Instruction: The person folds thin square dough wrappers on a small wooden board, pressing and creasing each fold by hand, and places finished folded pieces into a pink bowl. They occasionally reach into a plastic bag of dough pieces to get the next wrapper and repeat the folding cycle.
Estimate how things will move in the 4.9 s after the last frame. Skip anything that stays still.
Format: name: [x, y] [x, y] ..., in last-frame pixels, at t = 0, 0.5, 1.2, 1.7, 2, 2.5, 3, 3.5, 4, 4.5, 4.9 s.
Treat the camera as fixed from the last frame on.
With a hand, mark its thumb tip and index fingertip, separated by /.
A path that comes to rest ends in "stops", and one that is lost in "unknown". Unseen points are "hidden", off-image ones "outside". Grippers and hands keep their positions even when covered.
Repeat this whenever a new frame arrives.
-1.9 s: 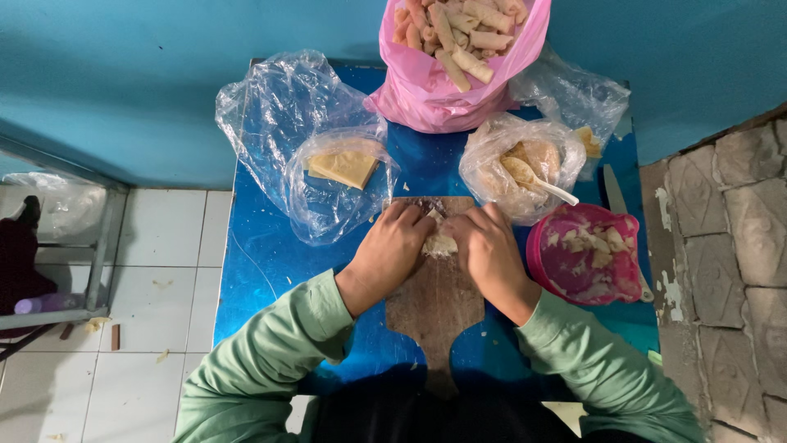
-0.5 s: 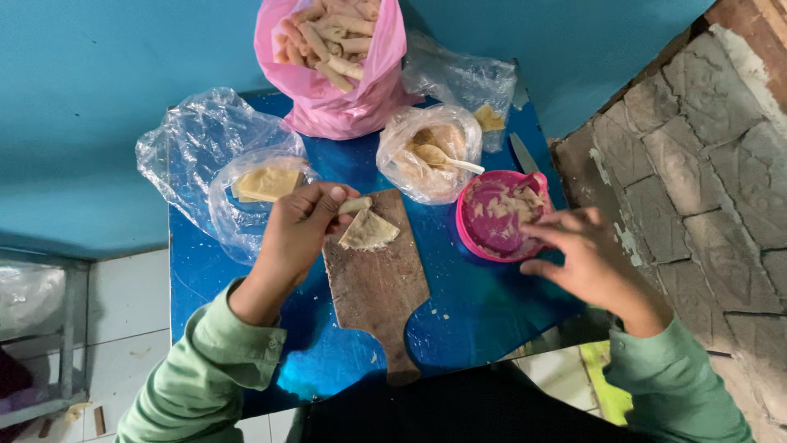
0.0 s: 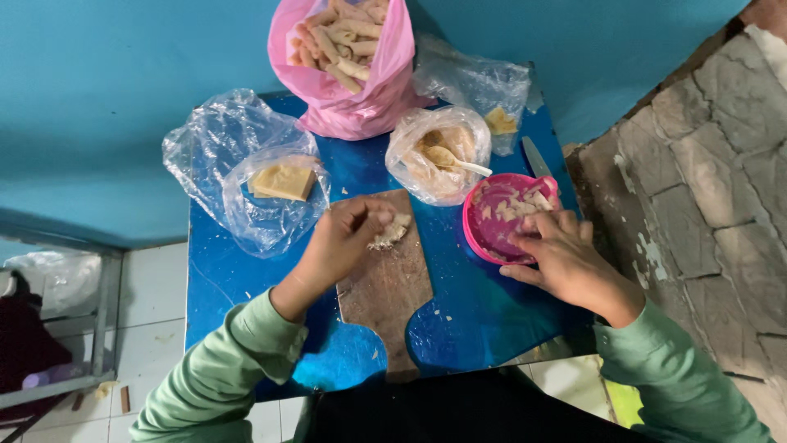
rolled dough wrapper: [391, 218] [385, 159] [373, 54] stops
thin dough wrapper: [390, 234] [390, 234] [381, 227] [395, 225] [374, 242] [368, 248] [377, 259] stops
left hand: [388, 215]/[396, 211] [338, 46]/outside [364, 236]/[352, 228] [386, 244]/[377, 234] [356, 251]/[346, 244] [354, 257]/[353, 228] [365, 269]/[349, 246] [360, 271]/[349, 241] [358, 273]/[348, 260] [348, 277]/[347, 266] [361, 282]/[347, 268]
right hand: [508, 277]/[517, 248] [501, 274]/[503, 259] [491, 273]/[499, 216] [485, 256]/[499, 215] [421, 256]/[406, 238] [388, 250]/[379, 216] [410, 264]/[370, 244] [417, 249]/[364, 243] [414, 271]/[365, 256] [405, 286]/[363, 265] [422, 279]/[388, 261]

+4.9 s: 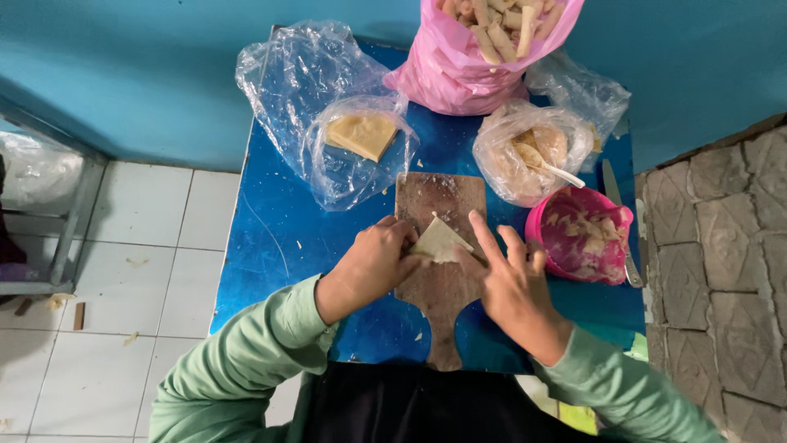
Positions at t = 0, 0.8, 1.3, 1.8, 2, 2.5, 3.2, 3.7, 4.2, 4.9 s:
white plastic spoon: [547, 166] [547, 148] [547, 150] [483, 231] [466, 236] [550, 156] [537, 160] stops
left hand: [421, 262]/[410, 245] [420, 254]/[420, 241] [423, 253]/[425, 241] [428, 251]/[428, 238] [427, 251]/[429, 238] [435, 249]/[430, 240] [437, 250]/[434, 239] [436, 260]/[444, 242] [438, 252]/[434, 240] [430, 246]/[430, 235]
right hand: [486, 275]/[455, 248] [564, 141]/[560, 144] [578, 153]/[569, 151] [525, 238]/[515, 231] [507, 258]/[496, 244] [579, 174]/[572, 161] [459, 252]/[465, 237] [465, 261]/[454, 245] [453, 246]/[457, 239] [458, 239]/[453, 233]

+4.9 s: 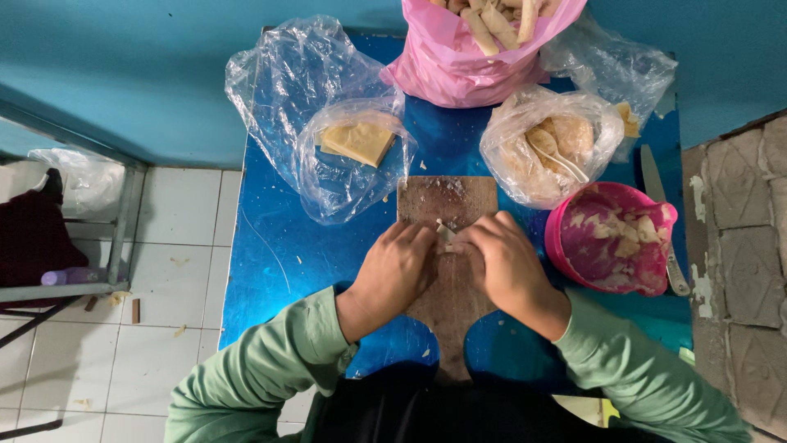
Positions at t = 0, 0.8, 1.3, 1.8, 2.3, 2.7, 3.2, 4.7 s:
thin dough wrapper: [448, 240] [450, 237] [444, 229] [439, 215] [457, 200] hidden hidden hidden
stack of dough wrappers: [357, 141] [357, 141] [357, 141] [357, 141] [357, 141] [364, 144] [373, 147] [356, 275]
large clear plastic bag: [317, 113] [317, 113] [317, 113] [317, 113] [317, 113] [317, 113] [317, 113] [321, 152]
left hand: [434, 257]/[433, 245] [432, 249]/[431, 240] [427, 244]/[428, 231] [426, 230]/[429, 195] [438, 205]/[442, 193] outside [362, 152]/[376, 128] [361, 287]/[325, 255]
right hand: [464, 249]/[458, 243] [466, 236]/[457, 228] [468, 236]/[452, 220] [457, 220]/[436, 197] [484, 288]/[482, 261] [471, 308]/[462, 286] [460, 303]/[450, 281] [383, 130]/[371, 107]

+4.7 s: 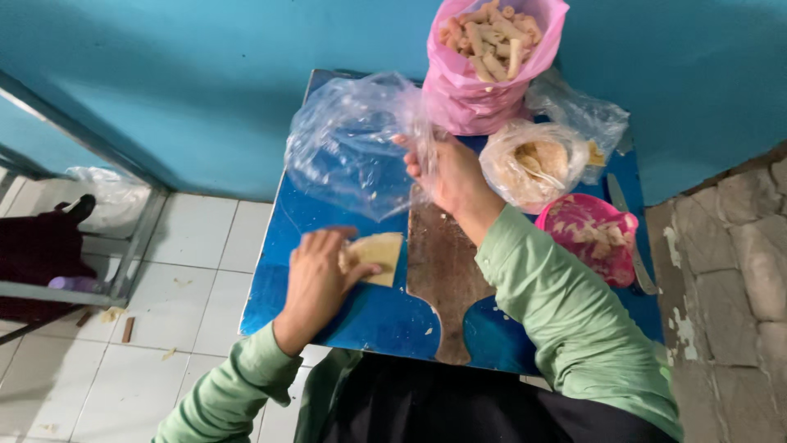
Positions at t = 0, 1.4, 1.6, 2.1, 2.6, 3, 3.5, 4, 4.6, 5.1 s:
large clear plastic bag: [359, 145] [356, 129] [361, 133] [360, 129] [360, 129] [360, 129] [360, 129] [360, 129] [329, 114] [376, 100]
small clear plastic bag: [583, 117] [583, 117] [572, 112] [570, 107] [594, 119] [617, 97] [637, 104] [481, 191] [396, 197] [396, 134]
yellow dough scrap: [595, 155] [592, 154] [592, 154] [592, 155] [645, 149] [663, 146] [623, 165] [589, 181] stops
left hand: [377, 265]/[351, 232] [338, 168]/[325, 170] [344, 182]/[323, 194] [358, 197]/[312, 180] [610, 208]/[636, 132] [627, 92]/[669, 52] [564, 148]/[617, 109] [383, 196]/[376, 146] [383, 142]/[388, 129] [404, 185]/[412, 169]
right hand: [410, 129]/[402, 113] [574, 144]/[576, 140] [567, 158]/[582, 140] [578, 140]/[575, 134] [645, 133]/[631, 132] [663, 131]/[655, 126] [610, 110]/[594, 106] [501, 198]/[482, 171] [382, 158]/[373, 167] [388, 89]/[369, 89]

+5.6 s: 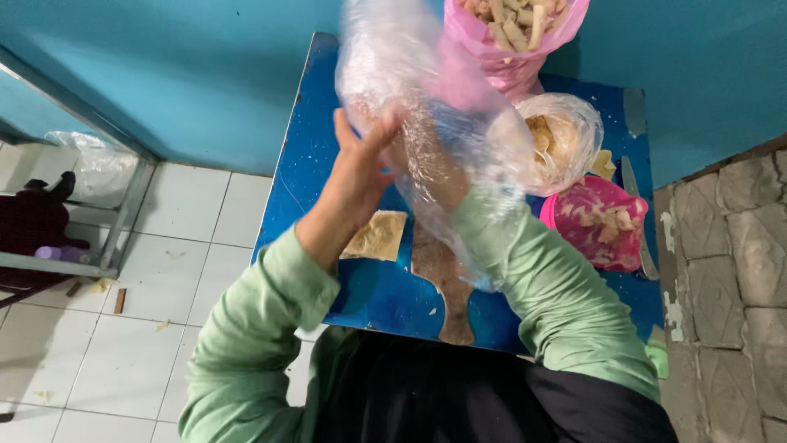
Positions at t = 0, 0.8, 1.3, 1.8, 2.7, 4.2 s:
stack of dough wrappers: [376, 235] [376, 235] [376, 235] [374, 231] [448, 204] [459, 209]
large clear plastic bag: [424, 123] [381, 93] [401, 61] [391, 60] [374, 58] [374, 58]
left hand: [388, 116]/[356, 87] [376, 24]/[345, 14] outside unknown
right hand: [395, 69]/[377, 48] [392, 169]/[400, 113] [459, 187]/[456, 158] [393, 276]/[382, 253] [454, 212]/[443, 189] [502, 203]/[499, 201]

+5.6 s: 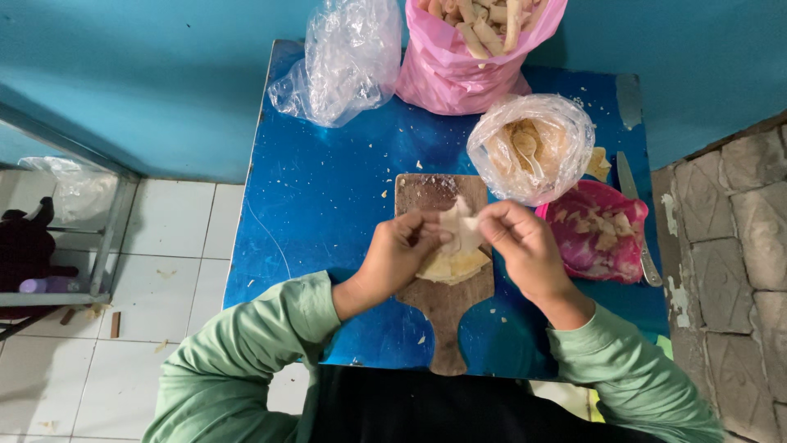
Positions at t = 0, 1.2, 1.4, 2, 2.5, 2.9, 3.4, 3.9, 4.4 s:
left hand: [446, 236]/[448, 220] [444, 258]/[436, 230] [439, 256]/[432, 227] [426, 252]/[420, 241] [423, 283]/[434, 242] [425, 283]/[432, 244] [429, 269]/[431, 244] [431, 260]/[431, 248] [433, 262]/[433, 248]
right hand: [484, 223]/[478, 224] [468, 249]/[463, 243] [465, 245]/[462, 237] [454, 255]/[454, 214] [552, 281]/[576, 215] [556, 287]/[580, 241] [546, 254]/[570, 225] [553, 280]/[581, 224] [547, 274]/[575, 240]

